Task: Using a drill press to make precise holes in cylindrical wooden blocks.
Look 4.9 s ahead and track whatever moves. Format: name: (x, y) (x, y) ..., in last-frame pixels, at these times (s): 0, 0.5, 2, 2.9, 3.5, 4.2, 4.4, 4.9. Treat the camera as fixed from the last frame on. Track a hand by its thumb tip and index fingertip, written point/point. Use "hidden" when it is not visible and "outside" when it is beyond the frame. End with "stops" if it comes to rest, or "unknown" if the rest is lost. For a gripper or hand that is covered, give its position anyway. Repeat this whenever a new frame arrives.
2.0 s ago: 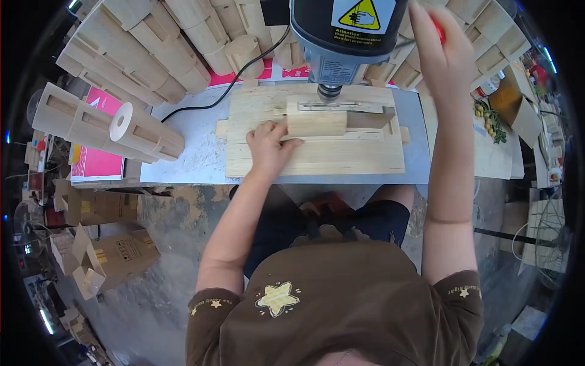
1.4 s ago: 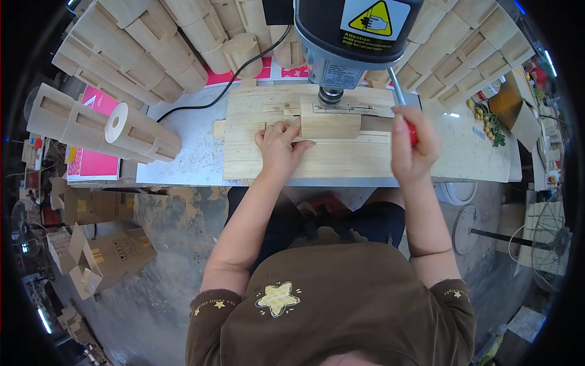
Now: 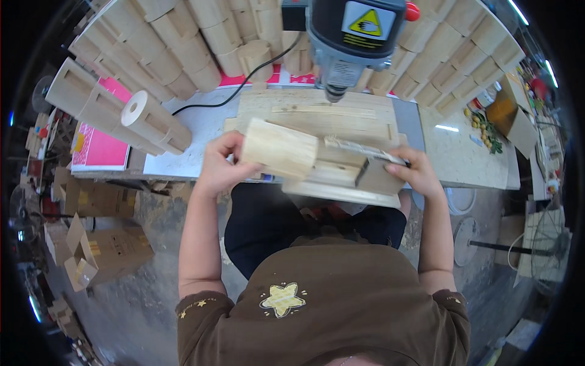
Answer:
slotted cylindrical wooden block: (280, 149) (256, 159) (315, 120) (312, 122) (323, 121) (334, 123) stops
wooden drilling jig with guide arm: (356, 174) (335, 167) (351, 123) (349, 124) (359, 124) (368, 125) stops
drill press feed lever with red knob: (411, 12) (411, 12) (411, 12) (411, 107) (431, 37) (389, 128) (389, 127) (411, 22)
left hand: (260, 161)/(252, 149) (235, 145)/(235, 153) (297, 144)/(293, 119) (294, 145)/(291, 125) (303, 143)/(300, 127) (313, 142)/(310, 126) (314, 143)/(312, 124) (320, 141)/(311, 120)
right hand: (387, 167)/(386, 154) (371, 173)/(374, 155) (361, 122)/(365, 105) (400, 98)/(401, 102) (414, 24)/(415, 35) (380, 116)/(379, 112) (378, 115)/(380, 109) (404, 5)/(400, 17)

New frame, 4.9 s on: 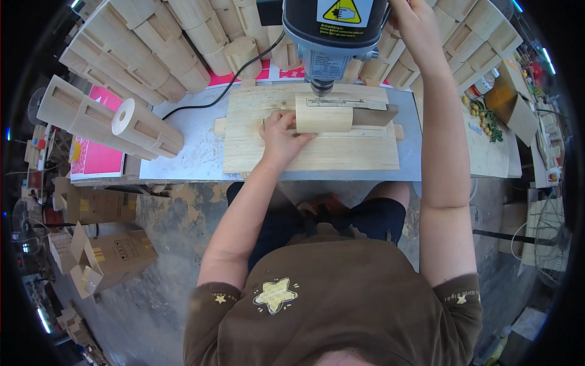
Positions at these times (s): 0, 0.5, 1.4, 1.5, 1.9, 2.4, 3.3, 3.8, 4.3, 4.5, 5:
slotted cylindrical wooden block: (324, 113) (289, 135) (110, 102) (114, 101) (107, 103) stops
slotted cylindrical wooden block: (244, 59) (244, 59) (244, 59) (244, 59) (244, 59) (244, 60) (212, 69) (264, 162) (275, 167) (293, 162) (325, 138)
wooden drilling jig with guide arm: (360, 116) (338, 145) (346, 160) (347, 164) (347, 164) (344, 169) (342, 165) (333, 160) (335, 162) (336, 160) (361, 143)
left hand: (311, 136)/(301, 115) (266, 154)/(259, 130) (103, 104)/(96, 90) (104, 109)/(97, 96) (197, 48)/(181, 24) (242, 68)/(229, 59) (209, 64)/(190, 44) (276, 150)/(276, 135) (286, 156)/(288, 143) (284, 113)/(292, 116) (299, 163)/(292, 146)
right hand: outside/(384, 2) (370, 147)/(372, 134) (382, 164)/(386, 155) (382, 165)/(386, 155) (383, 166)/(387, 156) (379, 172)/(383, 162) (375, 169)/(379, 158) (368, 155)/(369, 144) (368, 155)/(369, 143) (365, 156)/(366, 145) (374, 146)/(377, 135)

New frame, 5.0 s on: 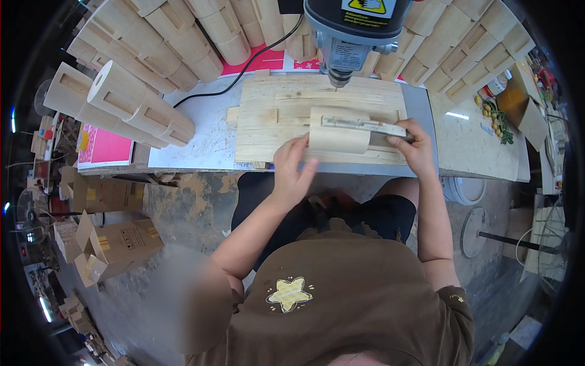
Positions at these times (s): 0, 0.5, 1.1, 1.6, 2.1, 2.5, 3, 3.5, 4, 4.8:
slotted cylindrical wooden block: (339, 131) (318, 106) (321, 106) (319, 107) (329, 107) (340, 109) (343, 108) (325, 111) (309, 125) (311, 141)
wooden drilling jig with guide arm: (375, 137) (355, 110) (358, 110) (357, 109) (365, 110) (376, 112) (375, 111) (364, 112) (357, 130) (358, 151)
drill press feed lever with red knob: outside outside outside (406, 113) (435, 19) (441, 36) (397, 111) outside stops
left hand: (312, 154)/(306, 137) (305, 133)/(294, 107) (302, 132)/(296, 114) (301, 133)/(295, 111) (310, 131)/(303, 115) (321, 132)/(314, 110) (323, 129)/(316, 115) (314, 130)/(309, 119) (294, 143)/(288, 133) (283, 128)/(283, 143)
right hand: (387, 141)/(391, 130) (367, 107)/(371, 96) outside (392, 102)/(392, 97) (417, 9)/(418, 12) (420, 19)/(420, 26) (382, 106)/(386, 101) outside (383, 133)/(382, 116) (377, 151)/(377, 137)

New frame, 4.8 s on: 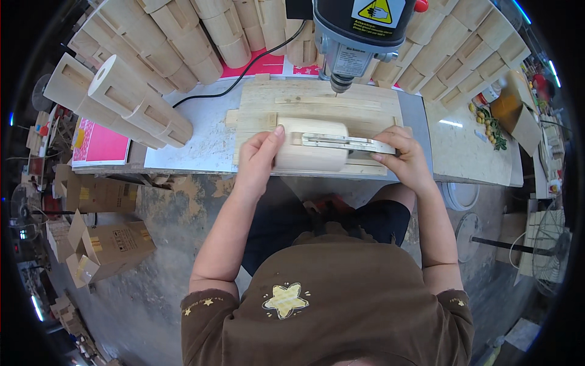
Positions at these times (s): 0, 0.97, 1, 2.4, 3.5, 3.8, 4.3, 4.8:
slotted cylindrical wooden block: (311, 145) (320, 111) (319, 112) (340, 111) (340, 111) (342, 111) (268, 136) (278, 148)
wooden drilling jig with guide arm: (356, 156) (356, 117) (355, 117) (376, 116) (376, 117) (377, 117) (362, 149) (348, 159)
left hand: (284, 131)/(283, 146) (301, 137)/(295, 111) (301, 137)/(295, 111) (321, 135)/(316, 110) (319, 136)/(315, 110) (322, 133)/(316, 111) (252, 134)/(245, 135) (255, 136)/(257, 147)
right hand: (375, 157)/(375, 143) (375, 104)/(375, 86) (386, 90)/(387, 72) outside outside (403, 59)/(395, 57) (398, 148)/(396, 136) (381, 159)/(381, 145)

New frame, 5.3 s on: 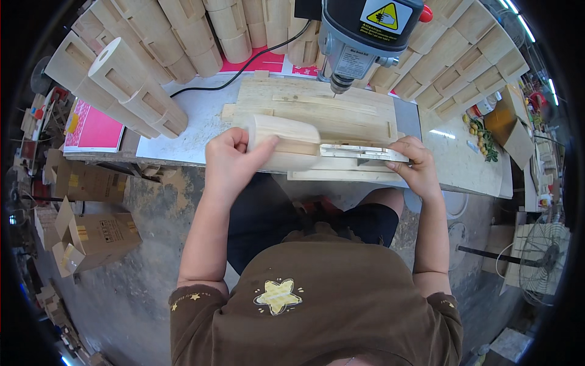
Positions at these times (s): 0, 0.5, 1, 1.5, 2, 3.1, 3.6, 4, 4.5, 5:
slotted cylindrical wooden block: (284, 145) (279, 139) (283, 144) (293, 148) (323, 142) (317, 111) (317, 111) (322, 113) (334, 114) (334, 115)
wooden drilling jig with guide arm: (353, 163) (345, 165) (348, 162) (352, 163) (360, 156) (353, 118) (352, 119) (358, 119) (369, 121) (367, 121)
drill press feed lever with red knob: (425, 14) (425, 14) (425, 14) (425, 14) (425, 14) (427, 13) (389, 126) (443, 57) (437, 83) (394, 130)
left hand: (271, 137)/(254, 148) (264, 134)/(252, 142) (262, 131)/(256, 144) (275, 135)/(267, 149) (298, 135)/(298, 142) (296, 134)/(291, 108) (294, 134)/(291, 110) (301, 133)/(294, 122) (313, 133)/(308, 117) (313, 134)/(308, 116)
right hand: (387, 165)/(388, 150) (381, 168)/(382, 154) (386, 168)/(387, 154) (387, 169)/(389, 155) (368, 158)/(370, 143) (428, 4)/(417, 5) (384, 112)/(382, 106) (423, 41)/(421, 47) (422, 63)/(420, 71) (383, 114)/(385, 103)

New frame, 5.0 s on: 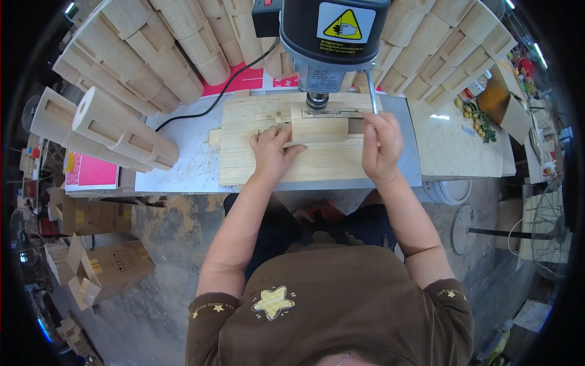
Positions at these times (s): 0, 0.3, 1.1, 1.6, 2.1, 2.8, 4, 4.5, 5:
slotted cylindrical wooden block: (320, 124) (319, 123) (230, 140) (36, 139) (64, 94) (71, 97) stops
wooden drilling jig with guide arm: (355, 125) (356, 123) (345, 160) (337, 163) (337, 163) (336, 163) (339, 159) stops
drill press feed lever with red knob: (378, 139) (396, 5) stops
left hand: (302, 147)/(294, 130) (299, 149)/(293, 126) (216, 159)/(204, 138) (50, 132)/(27, 132) (67, 76)/(54, 84) (73, 65)/(56, 62) (159, 25)/(129, 11) (142, 181)/(130, 180) (175, 27)/(158, 20)
right hand: (366, 122)/(367, 110) outside/(385, 0) (386, 158)/(384, 146) (375, 163)/(378, 152) (373, 162)/(378, 154) (372, 165)/(377, 156) (376, 162)/(381, 153) (379, 158)/(382, 146) (376, 159)/(381, 152)

